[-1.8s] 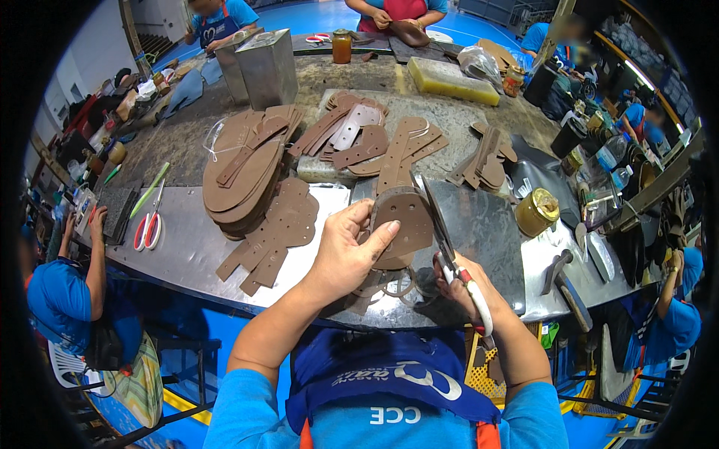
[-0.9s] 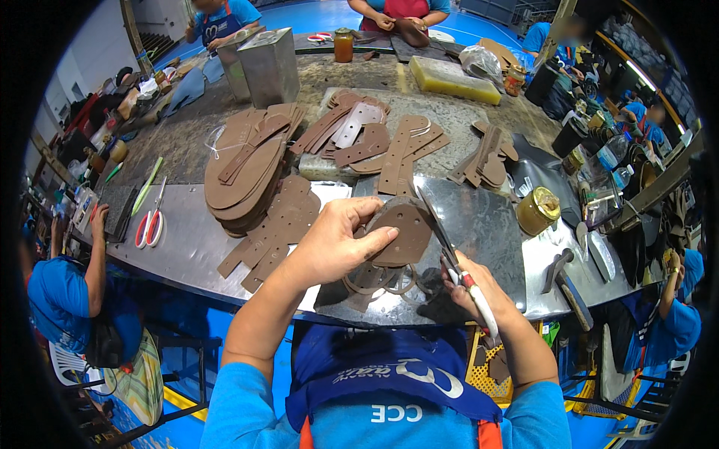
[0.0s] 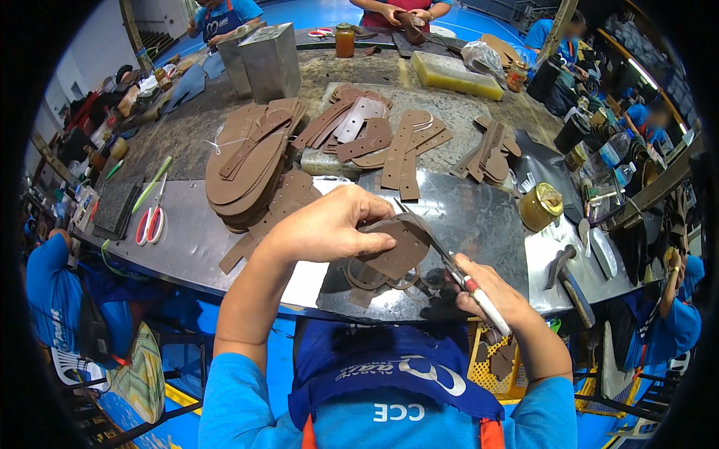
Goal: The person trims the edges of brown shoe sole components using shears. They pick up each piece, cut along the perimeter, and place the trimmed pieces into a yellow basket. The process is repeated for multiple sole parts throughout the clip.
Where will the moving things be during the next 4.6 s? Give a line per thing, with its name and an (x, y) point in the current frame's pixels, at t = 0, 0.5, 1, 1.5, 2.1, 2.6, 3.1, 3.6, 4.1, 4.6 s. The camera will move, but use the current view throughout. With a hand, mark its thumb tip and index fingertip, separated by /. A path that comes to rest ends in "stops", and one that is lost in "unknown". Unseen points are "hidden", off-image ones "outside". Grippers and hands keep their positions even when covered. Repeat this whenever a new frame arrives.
red and white handled shears: (458, 275) (462, 274) (459, 237) (465, 242) (463, 261) (461, 267) (457, 263) (453, 266) (482, 237) (488, 241)
brown perforated leather strap piece: (399, 245) (394, 238) (412, 173) (415, 195) (404, 198) (396, 201) (400, 207) (387, 222) (289, 210) (279, 220)
brown perforated leather strap piece: (364, 287) (364, 287) (364, 287) (364, 287) (364, 287) (364, 287) (364, 287) (364, 287) (364, 287) (423, 281)
left hand: (388, 248)/(381, 240) (375, 226)/(364, 218) (413, 176)/(405, 160) (421, 204)/(412, 181) (409, 215)/(404, 184) (400, 218)/(396, 186) (404, 230)/(401, 191) (399, 233)/(375, 184) (285, 226)/(274, 221) (429, 298)/(415, 259)
right hand: (447, 301)/(456, 277) (451, 300)/(465, 277) (460, 254)/(449, 261) (448, 265)/(456, 239) (449, 285)/(465, 265) (450, 288)/(463, 277) (444, 285)/(459, 271) (443, 286)/(457, 281) (505, 229)/(469, 265) (517, 235)/(475, 266)

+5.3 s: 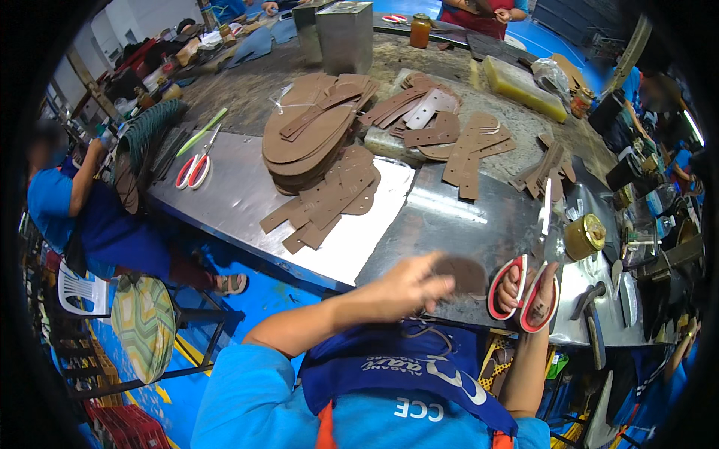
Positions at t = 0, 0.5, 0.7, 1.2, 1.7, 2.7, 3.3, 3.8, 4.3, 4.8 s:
red and white handled shears: (536, 256) (499, 249) (494, 250) (489, 249) (491, 256) (497, 266) (497, 275) (497, 277) (506, 275) (508, 255)
brown perforated leather strap piece: (455, 277) (461, 184) (470, 178) (478, 180) (484, 180) (497, 206) (486, 212) (482, 223) (472, 218) (496, 171)
left hand: (447, 284)/(450, 276) (441, 193)/(448, 186) (446, 189)/(455, 181) (457, 197)/(465, 188) (455, 197)/(460, 185) (459, 219)/(464, 212) (449, 227)/(448, 223) (443, 237)/(443, 228) (446, 226)/(426, 201) (467, 174)/(465, 160)
right hand: (562, 261)/(515, 279) (486, 276)/(491, 263) (498, 275)/(477, 260) (505, 276)/(466, 270) (478, 278)/(481, 274) (486, 289)/(485, 269) (485, 300)/(492, 285) (483, 304)/(495, 283) (486, 301)/(516, 278) (489, 274)/(503, 267)

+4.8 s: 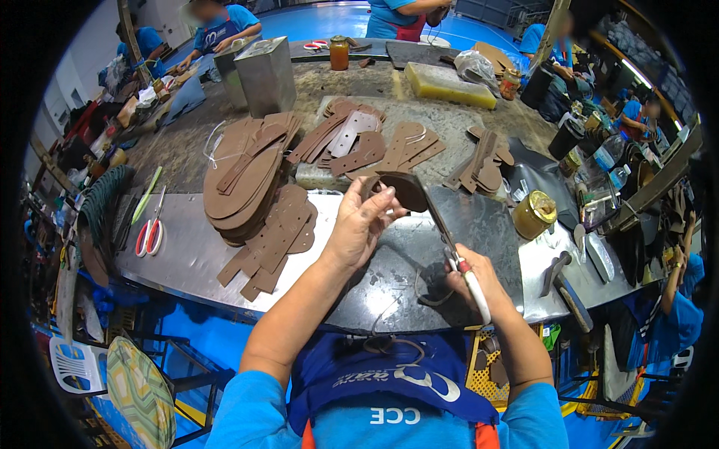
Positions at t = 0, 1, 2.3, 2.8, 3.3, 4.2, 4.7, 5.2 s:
red and white handled shears: (454, 256) (450, 258) (426, 250) (470, 230) (471, 234) (484, 234) (494, 234) (491, 237)
brown perforated leather strap piece: (395, 191) (389, 206) (377, 215) (331, 182) (290, 217) (279, 228) stops
long brown leather strap with rounded tab: (400, 148) (400, 148) (400, 148) (400, 148) (400, 148) (413, 151) (368, 232) (373, 239)
long brown leather strap with rounded tab: (425, 152) (425, 152) (425, 152) (425, 152) (425, 152) (428, 149) (322, 260) (366, 260)
left hand: (390, 191)/(388, 178) (406, 212)/(387, 187) (392, 224)/(377, 194) (337, 187)/(342, 195) (289, 226)/(274, 207) (406, 160)/(399, 145) (390, 240)/(390, 210) (398, 219)/(385, 196)
right hand: (437, 279)/(453, 267) (435, 283)/(446, 262) (427, 268)/(437, 280) (496, 216)/(464, 253) (494, 221)/(461, 257) (510, 225)/(473, 253) (518, 220)/(480, 247) (516, 224)/(478, 250)

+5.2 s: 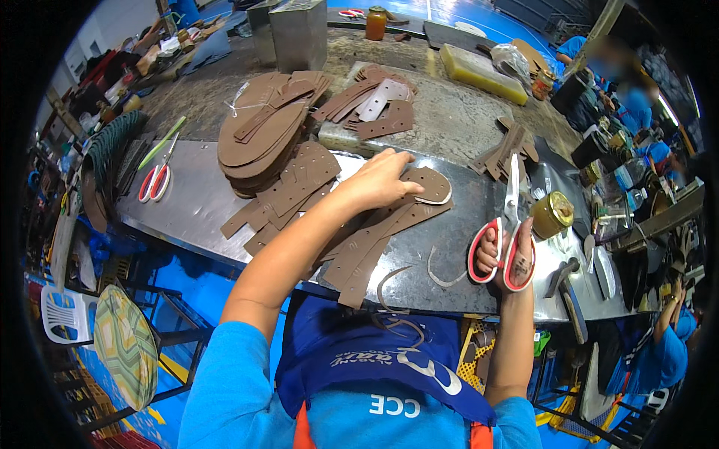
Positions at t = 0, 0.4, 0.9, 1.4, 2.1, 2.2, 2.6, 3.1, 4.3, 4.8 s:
red and white handled shears: (509, 228) (510, 226) (469, 264) (468, 246) (470, 239) (470, 238) (470, 237) (475, 232) (485, 244) (483, 246)
long brown leather strap with rounded tab: (404, 202) (417, 191) (488, 97) (452, 153) (462, 154) (462, 154) (459, 156) (464, 173) (464, 204) (447, 205)
long brown leather strap with rounded tab: (359, 269) (378, 269) stops
long brown leather strap with rounded tab: (388, 227) (347, 237) stops
left hand: (420, 193)/(409, 168) (430, 201)/(421, 172) (494, 97)/(494, 93) (451, 155)/(448, 149) (462, 162)/(463, 163) (462, 163)/(464, 164) (462, 165)/(462, 165) (458, 169)/(462, 187) (459, 188)/(455, 202) (445, 194)/(437, 202)
right hand: (535, 219)/(494, 238) (536, 219)/(495, 237) (507, 269)/(457, 303) (476, 259)/(441, 252) (473, 257)/(452, 250) (474, 257)/(455, 252) (471, 256)/(457, 254) (474, 246)/(459, 236) (478, 267)/(473, 254) (469, 273)/(468, 268)

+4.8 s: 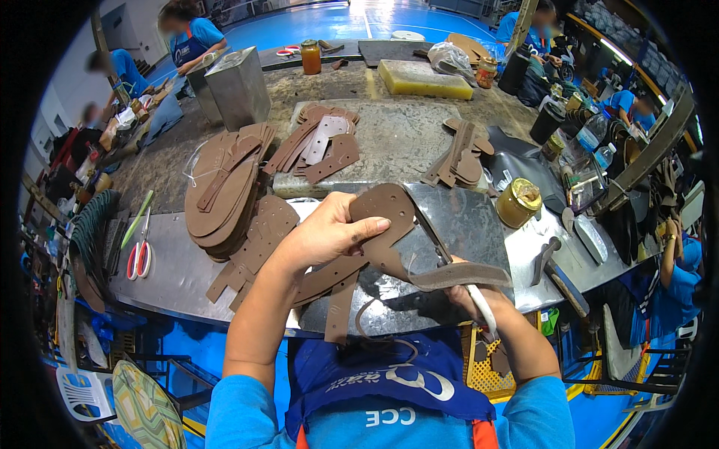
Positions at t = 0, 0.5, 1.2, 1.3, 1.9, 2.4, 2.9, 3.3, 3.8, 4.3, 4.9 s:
red and white handled shears: (447, 258) (446, 249) (450, 267) (450, 268) (450, 275) (448, 277) (459, 272) (519, 252) (480, 252) (480, 259) (442, 276)
long brown leather strap with rounded tab: (390, 236) (397, 226) (387, 226) (384, 229) (380, 240) (378, 239) (394, 235) (416, 241) (396, 289) stops
long brown leather strap with rounded tab: (342, 303) (342, 303) (342, 303) (342, 303) (342, 303) (342, 303) (342, 303) (342, 303) (364, 253) (326, 117) (407, 201)
left hand: (390, 223)/(385, 232) (393, 206)/(399, 203) (393, 220)/(396, 218) (390, 224)/(394, 221) (391, 237)/(396, 228) (394, 234)/(390, 233) (408, 225)/(405, 226) (450, 212)/(445, 184) (382, 235)/(361, 186) (326, 99)/(323, 89) (402, 200)/(401, 193)
right hand: (438, 289)/(440, 282) (437, 278)/(439, 261) (443, 296)/(452, 279) (450, 296)/(449, 282) (451, 301)/(452, 291) (454, 300)/(448, 296) (461, 285)/(454, 298) (550, 269)/(493, 266) (502, 266)/(455, 270) (458, 292)/(454, 280) (464, 278)/(422, 305)

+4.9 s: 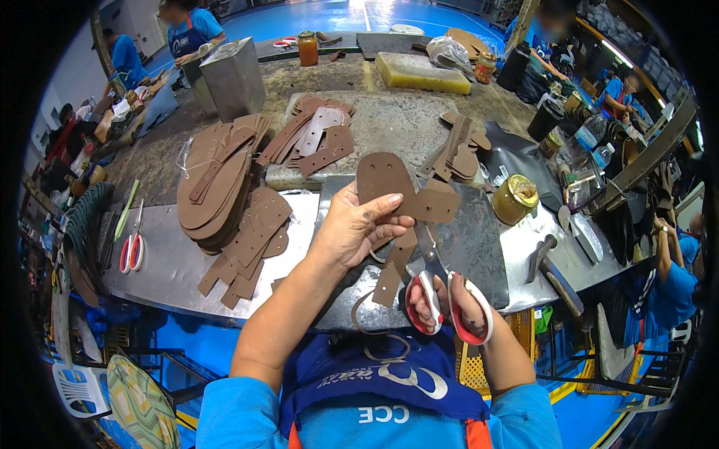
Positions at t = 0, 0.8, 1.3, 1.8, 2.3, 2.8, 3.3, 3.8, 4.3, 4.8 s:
red and white handled shears: (436, 272) (440, 273) (439, 272) (444, 263) (445, 267) (455, 273) (454, 271) (453, 280) (455, 301) (439, 327)
long brown leather strap with rounded tab: (399, 193) (401, 199) (398, 198) (413, 210) (408, 213) (418, 233) (414, 241) (401, 252) (413, 261) (418, 305)
left hand: (396, 194)/(396, 186) (406, 204)/(405, 201) (408, 199)/(407, 201) (416, 206)/(422, 208) (417, 209)/(420, 215) (426, 229)/(424, 238) (421, 237)/(418, 242) (404, 253)/(402, 250) (412, 248)/(416, 237) (415, 294)/(419, 287)
right hand: (459, 274)/(415, 301) (452, 289)/(431, 301) (441, 292)/(429, 297) (443, 285)/(431, 271) (446, 288)/(433, 283) (438, 289)/(430, 276) (444, 289)/(434, 270) (439, 313)/(435, 283) (437, 336)/(438, 319) (423, 345)/(423, 331)

